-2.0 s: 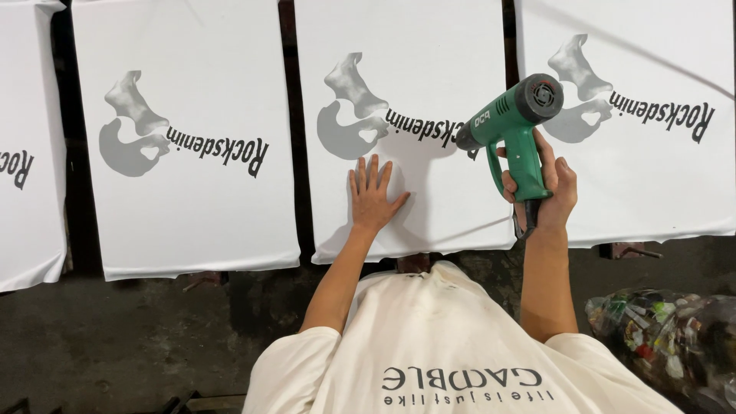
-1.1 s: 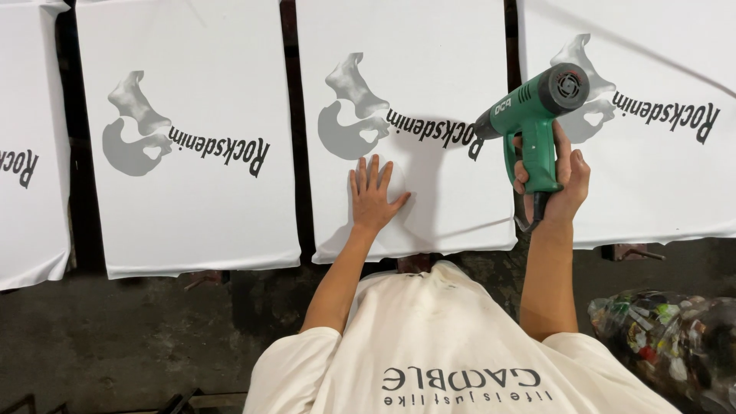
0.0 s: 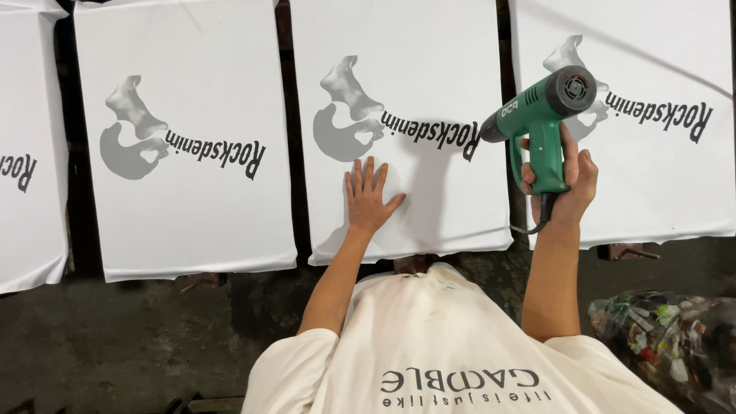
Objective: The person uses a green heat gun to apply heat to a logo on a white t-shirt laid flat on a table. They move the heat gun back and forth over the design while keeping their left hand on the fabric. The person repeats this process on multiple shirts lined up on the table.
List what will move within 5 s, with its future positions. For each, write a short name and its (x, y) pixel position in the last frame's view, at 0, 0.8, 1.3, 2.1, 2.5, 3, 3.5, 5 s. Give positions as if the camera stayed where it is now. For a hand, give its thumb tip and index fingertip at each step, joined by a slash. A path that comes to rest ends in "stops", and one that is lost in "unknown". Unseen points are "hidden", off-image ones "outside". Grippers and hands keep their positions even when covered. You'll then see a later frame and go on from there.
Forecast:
green heat gun: (539, 118) (527, 102) (515, 123) (486, 108) (454, 104) (423, 89) (447, 114) (535, 167)
right hand: (589, 152)/(557, 122) (581, 136)/(543, 104) (568, 158)/(531, 125) (531, 139)/(502, 108) (503, 130)/(470, 101) (478, 116)/(440, 89) (505, 143)/(462, 112) (603, 208)/(550, 165)

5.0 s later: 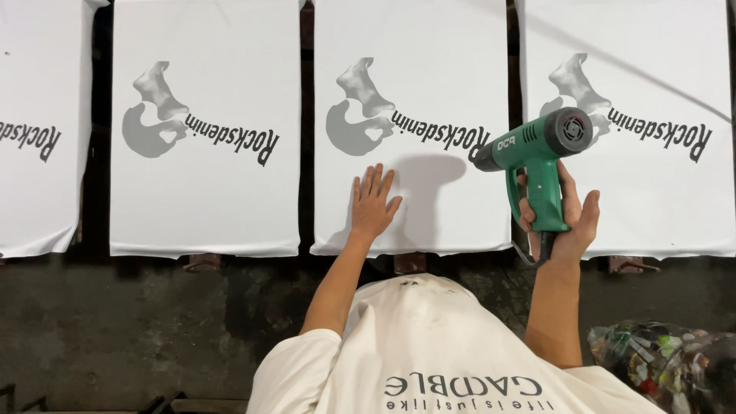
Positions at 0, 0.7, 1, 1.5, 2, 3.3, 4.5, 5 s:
green heat gun: (537, 156) (322, 245) (232, 232) (203, 164) (189, 135) (188, 118) (193, 118) (187, 140)
left hand: (401, 198)/(393, 171) (287, 230)/(277, 205) (236, 216)/(224, 190) (204, 192)/(192, 167) (199, 186)/(187, 160) stops
right hand: (601, 194)/(552, 158) (351, 299)/(343, 243) (263, 276)/(254, 232) (222, 192)/(224, 165) (202, 162)/(211, 137) (196, 143)/(213, 121) (201, 145)/(216, 121) (198, 170)/(210, 145)

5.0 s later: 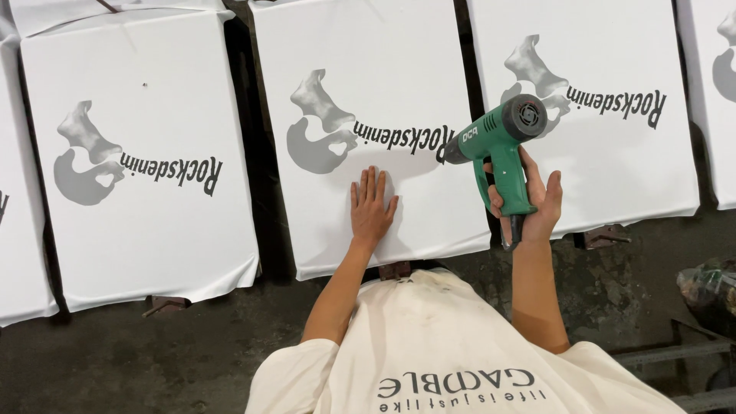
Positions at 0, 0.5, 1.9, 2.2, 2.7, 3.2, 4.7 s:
green heat gun: (500, 145) (498, 139) (498, 132) (489, 134) (491, 113) (477, 105) (450, 117)
left hand: (396, 197)/(383, 172) (393, 198)/(382, 175) (390, 200)/(382, 177) (387, 198)/(379, 175) (380, 194)/(373, 173) (373, 193)/(373, 172) (369, 195)/(370, 197)
right hand: (563, 173)/(514, 147) (558, 167)/(510, 141) (557, 158)/(511, 134) (549, 159)/(502, 136) (548, 136)/(501, 113) (534, 128)/(489, 106) (506, 140)/(463, 117)

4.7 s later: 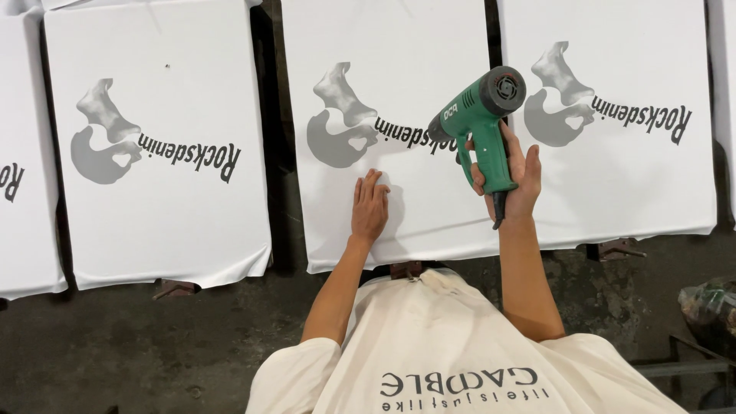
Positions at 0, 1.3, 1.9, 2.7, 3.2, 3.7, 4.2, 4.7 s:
green heat gun: (482, 120) (476, 122) (471, 110) (455, 131) (445, 113) (464, 112) (434, 107) (411, 93)
left hand: (385, 193)/(386, 195) (397, 193)/(387, 171) (398, 194)/(385, 168) (394, 193)/(381, 168) (385, 188)/(372, 160) stops
right hand: (539, 146)/(493, 120) (532, 148)/(488, 121) (524, 136)/(482, 108) (512, 155)/(469, 130) (498, 140)/(458, 115) (503, 139)/(479, 111) (485, 128)/(447, 106) (463, 108)/(426, 92)

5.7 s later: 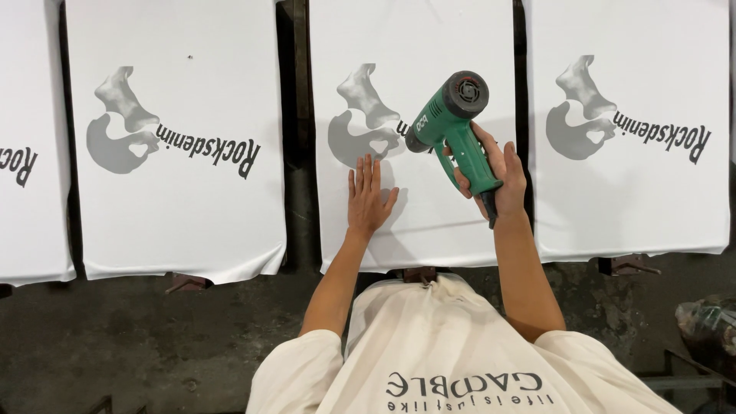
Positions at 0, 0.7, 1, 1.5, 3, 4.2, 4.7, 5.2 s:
green heat gun: (451, 124) (445, 101) (447, 95) (454, 114) (464, 126) (463, 121) (477, 114) (486, 128)
right hand: (514, 143)/(465, 123) (499, 121)/(458, 101) (498, 116)/(461, 93) (513, 139)/(468, 116) (523, 151)/(476, 127) (524, 144)/(475, 121) (534, 142)/(489, 116) (544, 157)/(499, 128)

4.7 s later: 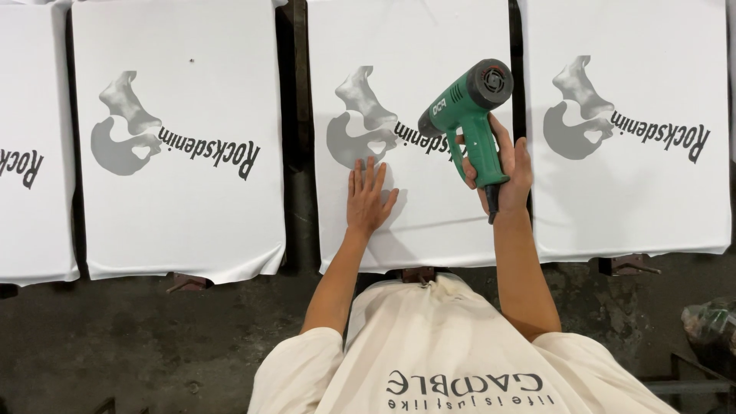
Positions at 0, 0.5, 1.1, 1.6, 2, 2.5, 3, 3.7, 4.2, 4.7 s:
green heat gun: (470, 113) (480, 126) (498, 122) (494, 141) (508, 131) (517, 128) (517, 149) (538, 127) (560, 127) (555, 149)
right hand: (526, 139)/(483, 114) (536, 154)/(493, 127) (548, 154)/(511, 123) (553, 173)/(506, 142) (558, 163)/(520, 130) (572, 158)/(531, 128) (586, 182)/(529, 150) (600, 160)/(549, 130) (617, 161)/(571, 130) (619, 184)/(566, 151)

